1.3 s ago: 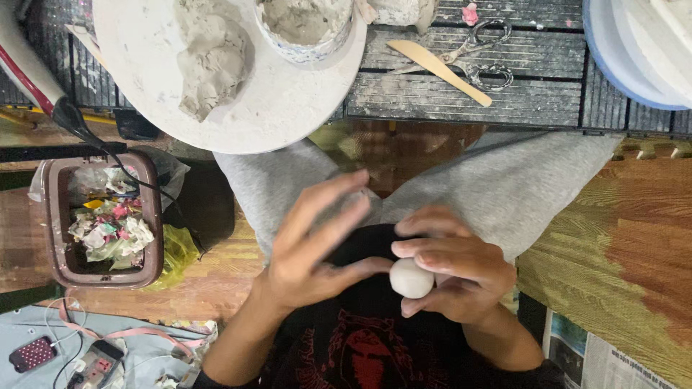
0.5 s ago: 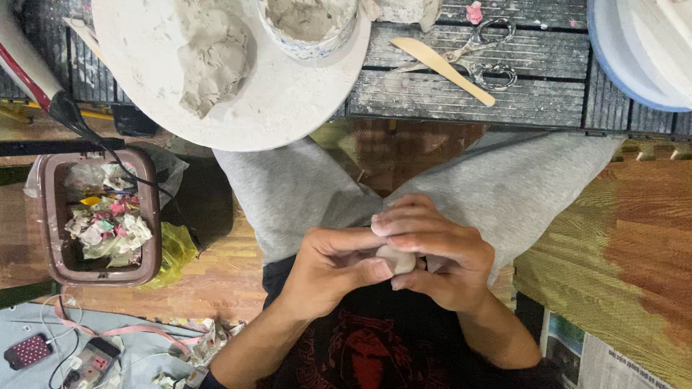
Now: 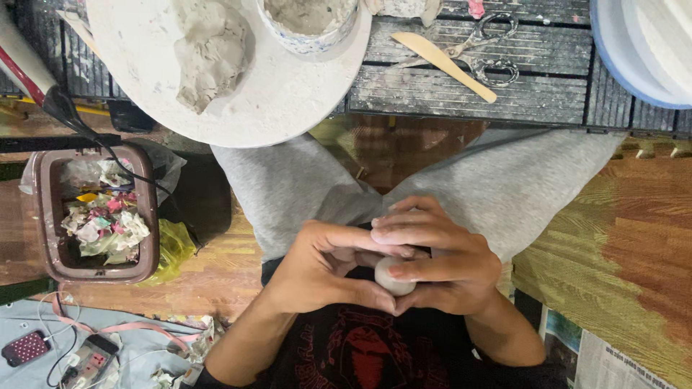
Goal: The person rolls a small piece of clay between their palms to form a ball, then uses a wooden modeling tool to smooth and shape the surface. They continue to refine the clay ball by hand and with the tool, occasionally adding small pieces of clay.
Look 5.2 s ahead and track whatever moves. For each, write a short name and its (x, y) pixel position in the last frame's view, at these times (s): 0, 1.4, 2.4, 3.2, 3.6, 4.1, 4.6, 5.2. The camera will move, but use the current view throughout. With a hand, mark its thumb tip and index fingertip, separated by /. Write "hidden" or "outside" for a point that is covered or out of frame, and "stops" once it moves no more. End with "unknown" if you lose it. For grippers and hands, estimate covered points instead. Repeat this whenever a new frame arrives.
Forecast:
smooth grey clay ball: (396, 276) (398, 256) (401, 264) (404, 286) (402, 273) (392, 267) (390, 259) (374, 200)
left hand: (382, 299)/(399, 244) (379, 258)/(404, 238) (355, 269)/(382, 246) (383, 287)/(407, 230) (413, 306)/(406, 250) (395, 293)/(392, 251) (387, 276)/(393, 219) (356, 203)/(374, 175)
right hand: (399, 320)/(391, 272) (374, 260)/(447, 225) (376, 286)/(420, 240) (383, 317)/(459, 255) (390, 285)/(417, 252) (383, 286)/(402, 250) (383, 282)/(399, 249) (444, 92)/(465, 68)

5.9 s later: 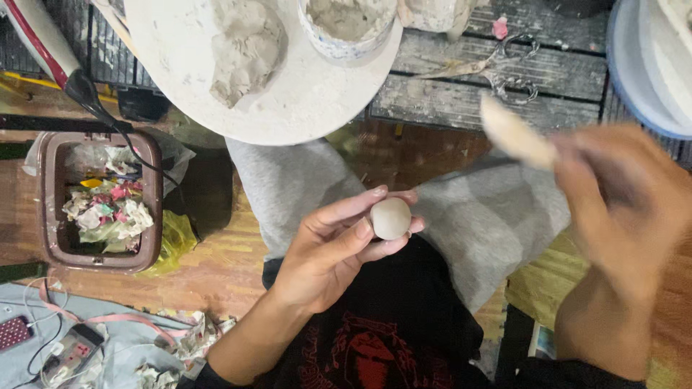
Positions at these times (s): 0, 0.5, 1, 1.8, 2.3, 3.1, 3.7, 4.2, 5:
smooth grey clay ball: (390, 218) (400, 238) (401, 255) (401, 255) (391, 228) (395, 244) (394, 250) (390, 246) (382, 249)
wooden modeling knife: (541, 149) (483, 264) (497, 259) (494, 259) (475, 267) (484, 231) (470, 263) (481, 241) (452, 254)
left hand: (362, 223)/(382, 188) (375, 243)/(397, 216) (377, 260)/(395, 229) (373, 253)/(396, 228) (363, 222)/(394, 201) (372, 244)/(399, 219) (369, 243)/(399, 226) (365, 235)/(399, 217) (360, 238)/(391, 227)
right hand: (559, 149)/(558, 140) (510, 297)/(489, 268) (528, 274)/(515, 248) (512, 265)/(509, 244) (484, 272)/(492, 254) (495, 230)/(494, 225) (476, 266)/(484, 252) (486, 238)/(485, 229) (466, 251)/(461, 243)

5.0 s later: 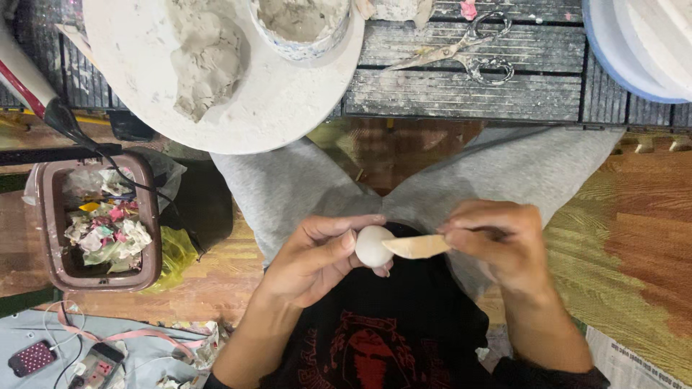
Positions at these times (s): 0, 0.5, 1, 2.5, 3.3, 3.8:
smooth grey clay ball: (374, 245) (363, 218) (387, 223) (418, 239) (400, 223) (407, 228)
wooden modeling knife: (446, 243) (490, 129) (453, 73) stops
left hand: (350, 236)/(382, 222) (340, 222)/(370, 188) (362, 218)/(395, 204) (419, 252)/(421, 220) (407, 235)/(402, 208) (412, 244)/(405, 213)
right hand: (460, 239)/(454, 231) (504, 131)/(501, 122) (383, 255)/(395, 200) (408, 254)/(433, 224) (393, 274)/(423, 207) (396, 272)/(428, 210)

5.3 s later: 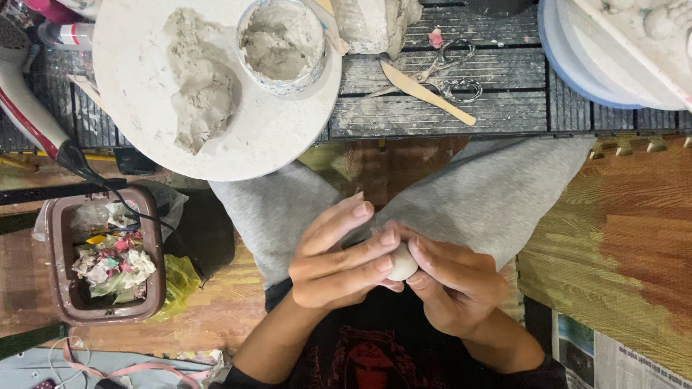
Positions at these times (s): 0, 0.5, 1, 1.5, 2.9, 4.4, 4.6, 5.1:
smooth grey clay ball: (400, 261) (394, 256) (393, 247) (380, 258) (374, 247) (361, 247) (342, 236) (281, 140)
left hand: (407, 283)/(397, 259) (402, 272)/(394, 233) (394, 255)/(376, 207) (398, 283)/(389, 247) (394, 264)/(387, 225) (376, 254)/(379, 232) (368, 242)/(370, 212) (243, 162)/(169, 125)
right hand: (412, 273)/(416, 243) (417, 275)/(430, 207) (389, 279)/(432, 197) (410, 287)/(396, 223) (380, 280)/(392, 222) (381, 254)/(375, 225) (365, 242)/(358, 213) (298, 154)/(310, 120)

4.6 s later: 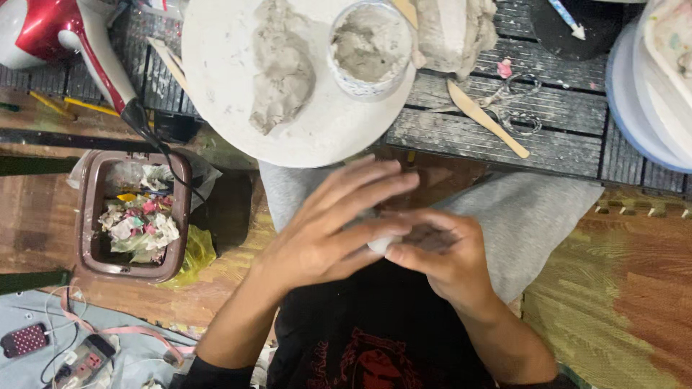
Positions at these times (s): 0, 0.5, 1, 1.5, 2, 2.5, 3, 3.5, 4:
smooth grey clay ball: (384, 240) (349, 136) (352, 123) hidden hidden hidden hidden (343, 123) (343, 123)
small pinch of clay: hidden hidden hidden hidden (300, 132) (299, 129) (286, 135) (329, 241) (361, 231)
left hand: (399, 251)/(411, 222) (295, 150)/(240, 102) (292, 133)/(272, 111) (308, 134)/(294, 117) (297, 140)/(290, 122) (296, 144)/(287, 121) (287, 140)/(278, 129) (332, 257)/(333, 237) (373, 248)/(380, 234)
right hand: (393, 250)/(391, 221) (346, 153)/(369, 122) (352, 142)/(370, 111) (320, 150)/(318, 119) (316, 145)/(309, 116) (316, 139)/(306, 114) (318, 142)/(310, 118) (328, 247)/(319, 231) (371, 249)/(369, 229)

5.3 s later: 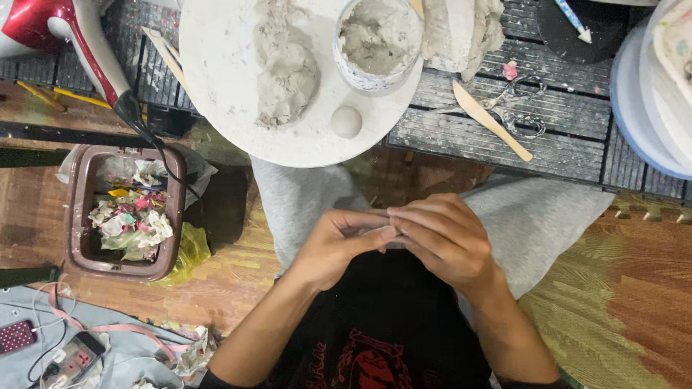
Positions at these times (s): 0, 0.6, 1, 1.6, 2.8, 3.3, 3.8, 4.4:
small pinch of clay: (389, 227) (394, 227) (398, 222) (404, 220) hidden hidden hidden hidden
left hand: (388, 234)/(398, 225) (399, 239)/(407, 228) (389, 217)/(407, 223) (400, 216)/(416, 222) (399, 210)/(439, 135) (355, 182)/(429, 125) (352, 175)/(428, 129) (401, 218)/(448, 172)
right hand: (387, 239)/(394, 219) (398, 254)/(400, 223) (393, 230)/(403, 212) (395, 231)/(405, 204) (408, 328)/(423, 237) (375, 339)/(403, 205) (373, 347)/(374, 234) (374, 320)/(398, 192)

